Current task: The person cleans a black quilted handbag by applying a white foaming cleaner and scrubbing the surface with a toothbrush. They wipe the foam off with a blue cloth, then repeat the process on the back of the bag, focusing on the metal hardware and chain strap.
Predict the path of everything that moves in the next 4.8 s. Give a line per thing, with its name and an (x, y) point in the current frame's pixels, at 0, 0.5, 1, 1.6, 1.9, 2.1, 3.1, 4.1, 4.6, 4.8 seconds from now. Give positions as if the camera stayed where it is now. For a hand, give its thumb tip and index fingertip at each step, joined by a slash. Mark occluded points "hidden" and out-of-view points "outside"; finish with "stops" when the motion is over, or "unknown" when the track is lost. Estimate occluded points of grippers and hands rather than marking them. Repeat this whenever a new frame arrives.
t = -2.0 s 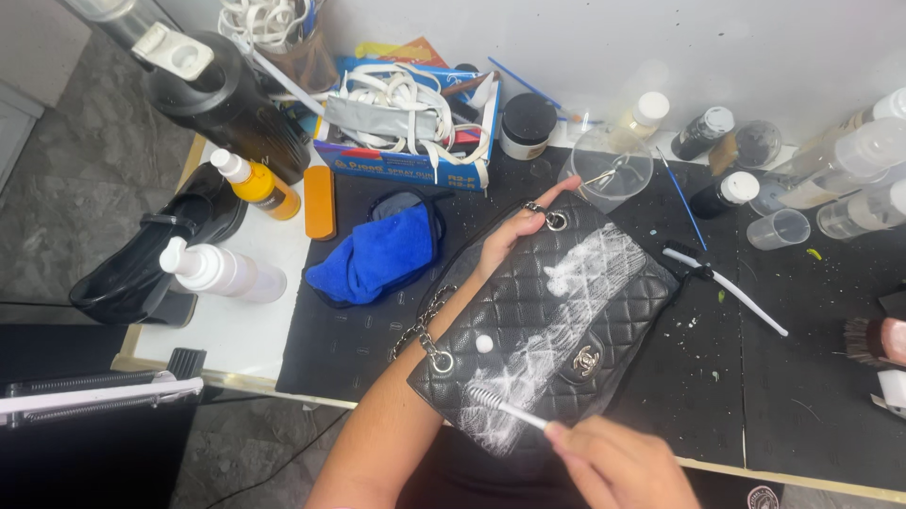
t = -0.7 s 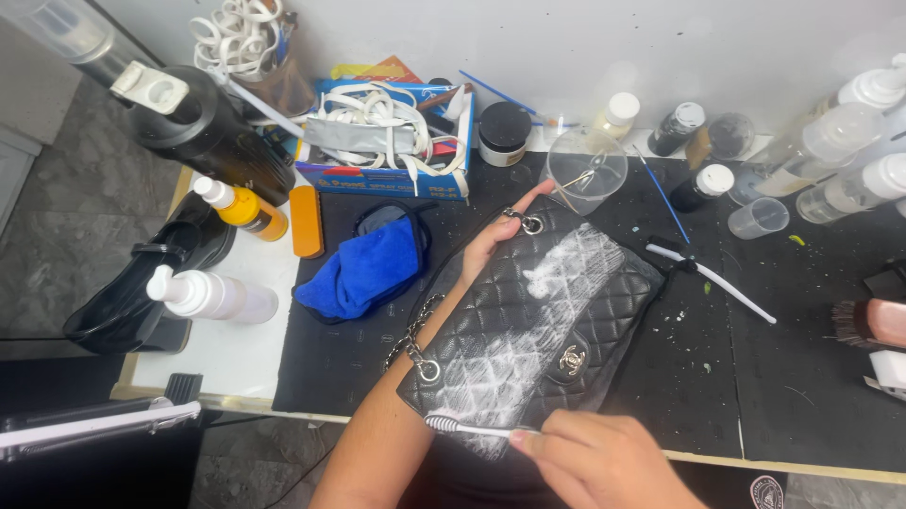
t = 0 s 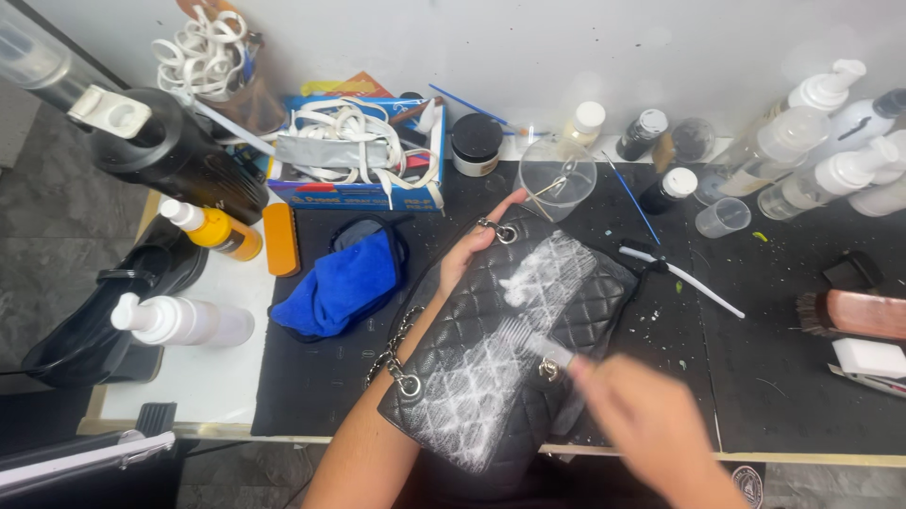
black quilted handbag: (510, 344) (503, 345) (498, 348) (501, 347) (500, 345) (500, 346) (509, 345) (508, 338) (514, 322) (517, 321)
pink and white toothbrush: (569, 361) (609, 312) (595, 271) (610, 276) (597, 259) (583, 249) (528, 390) (656, 331) (662, 341) (662, 341)
left hand: (488, 231)/(529, 190) (490, 231)/(531, 191) (471, 211)/(531, 193) (472, 207)/(531, 189) (472, 207)/(531, 191) (465, 204)/(531, 190) (467, 205)/(532, 191) (460, 202)/(515, 181) (485, 201)/(528, 186) (491, 210)/(526, 176)
right hand: (574, 379)/(582, 385) (607, 330)/(599, 311) (606, 301)/(597, 284) (627, 301)/(621, 287) (608, 283)/(602, 266) (601, 275)/(595, 259) (550, 419)/(536, 394) (664, 340)/(669, 314) (155, 384)/(146, 292) (144, 369)/(157, 288)

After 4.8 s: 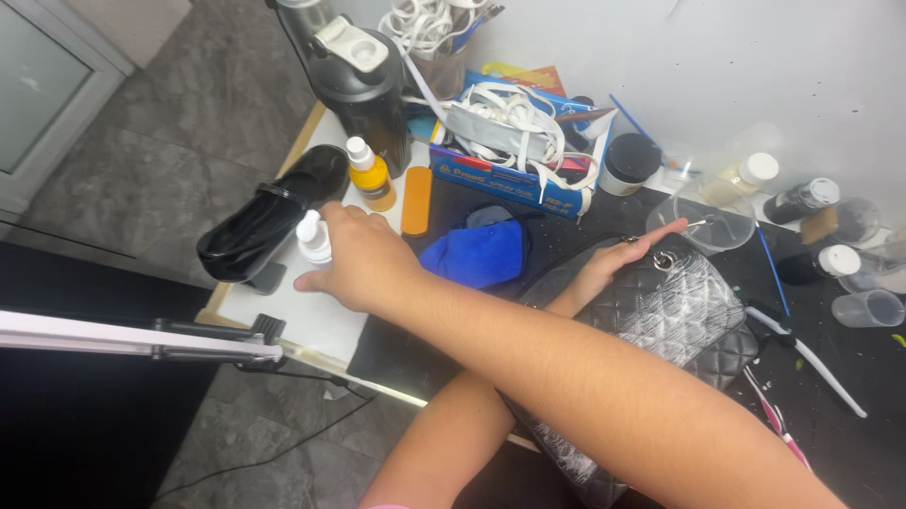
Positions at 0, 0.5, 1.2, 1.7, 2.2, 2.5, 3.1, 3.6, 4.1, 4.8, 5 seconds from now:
black quilted handbag: (640, 356) (626, 380) (640, 355) (639, 346) (622, 372) (616, 374) (620, 374) stops
pink and white toothbrush: (774, 420) (774, 420) (774, 420) (774, 420) (774, 420) (774, 420) (774, 420) (774, 420) (774, 420) (798, 422) (849, 411)
white foam pump bottle: (323, 246) (595, 244) (626, 473) (657, 457) (704, 427) (714, 426) (752, 362) (837, 323) outside stops
right hand: (303, 288)/(328, 219) (674, 265)/(616, 155) (595, 492)/(542, 396) (616, 457)/(573, 365) (659, 412)/(633, 328) (673, 415)/(640, 322) (711, 338)/(704, 266) (813, 307)/(864, 213) (898, 333)/outside (792, 427)/(816, 421) (836, 423)/(845, 414)

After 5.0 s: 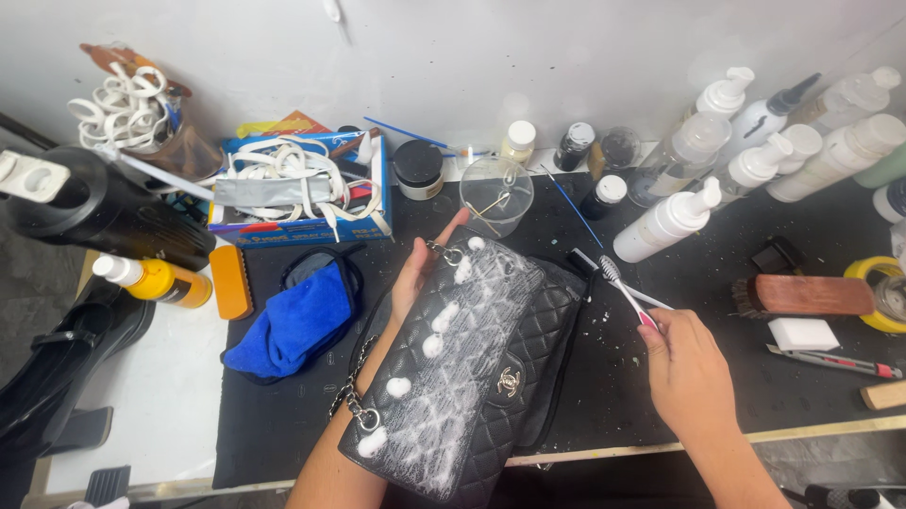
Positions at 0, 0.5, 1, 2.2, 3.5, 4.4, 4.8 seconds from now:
pink and white toothbrush: (641, 314) (515, 270) (522, 291) (498, 325) (430, 436) (392, 463) (421, 430)
right hand: (638, 328)/(643, 317) (532, 283)/(524, 262) (540, 307)/(534, 285) (509, 364)/(505, 348) (486, 441)/(460, 407) (447, 487)/(420, 452) (476, 441)/(453, 425)

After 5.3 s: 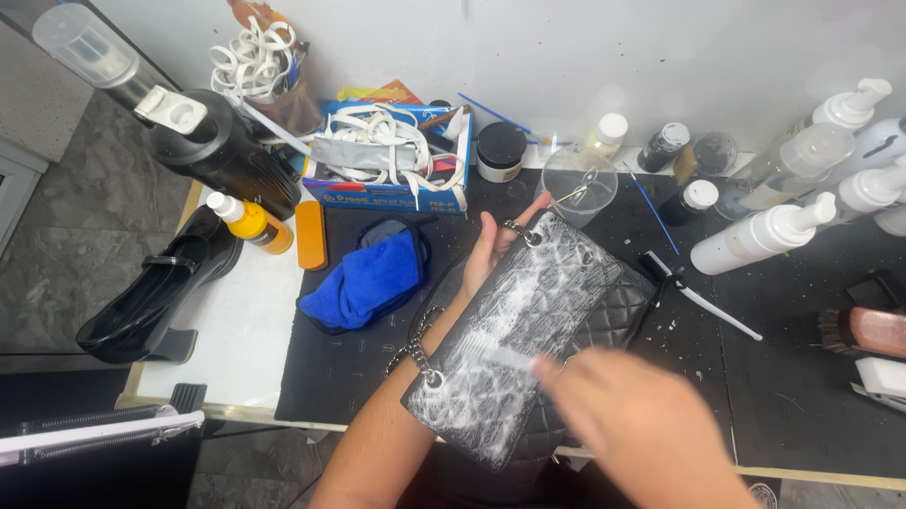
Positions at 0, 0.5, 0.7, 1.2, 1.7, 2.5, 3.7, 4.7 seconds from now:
pink and white toothbrush: (538, 366) (519, 385) (574, 306) (581, 320) (619, 276) (616, 291) (620, 339) (614, 295)
right hand: (546, 391)/(539, 367) (547, 402)/(526, 362) (585, 345)/(565, 311) (596, 347)/(578, 311) (626, 311)/(618, 279) (624, 326)/(616, 300) (626, 358)/(628, 336) (634, 315)/(623, 289)

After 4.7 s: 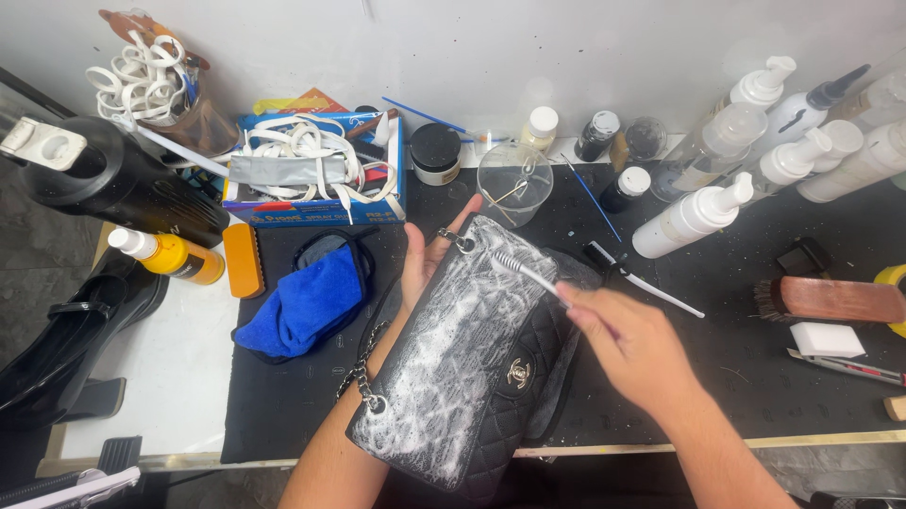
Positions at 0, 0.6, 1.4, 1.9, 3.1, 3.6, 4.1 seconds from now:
pink and white toothbrush: (558, 291) (477, 374) (460, 406) (510, 430) (524, 424) (532, 436) (536, 400)
right hand: (578, 309)/(566, 284) (505, 380)/(485, 352) (492, 429)/(466, 395) (526, 438)/(496, 422) (538, 444)/(520, 421) (546, 454)/(533, 431) (547, 424)/(537, 399)

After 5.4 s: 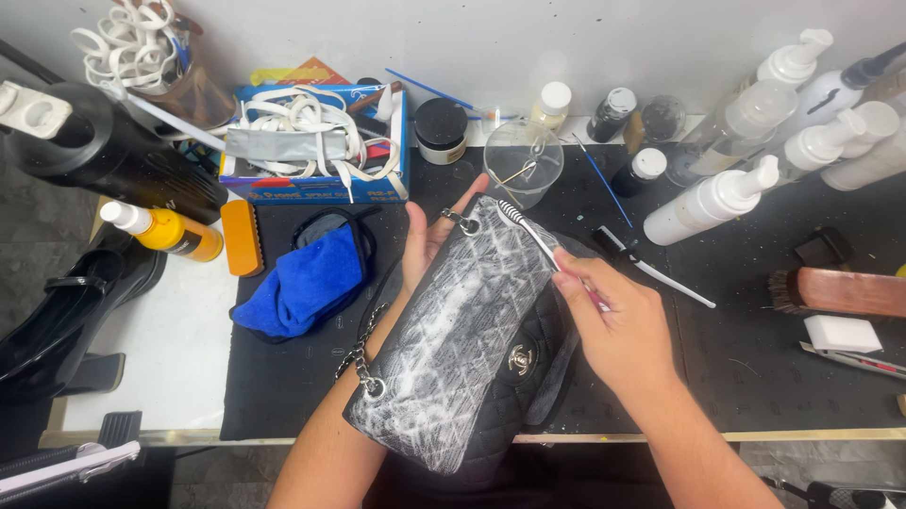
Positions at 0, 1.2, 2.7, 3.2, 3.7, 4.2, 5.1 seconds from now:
black quilted handbag: (464, 344) (474, 335) (472, 339) (473, 338) (472, 340) (466, 340) (445, 353)
pink and white toothbrush: (555, 260) (472, 353) (485, 438) (551, 389) (557, 366) (689, 323) (700, 343)
left hand: (406, 199)/(492, 182) (408, 196)/(489, 179) (401, 199)/(484, 178) (401, 202)/(485, 180) (398, 199)/(486, 176) (392, 196)/(478, 190) (346, 205)/(435, 202)
right hand: (568, 286)/(568, 264) (487, 392)/(470, 345) (513, 445)/(495, 418) (568, 416)/(554, 386) (570, 374)/(563, 346) (695, 344)/(708, 327) (636, 313)/(653, 289)

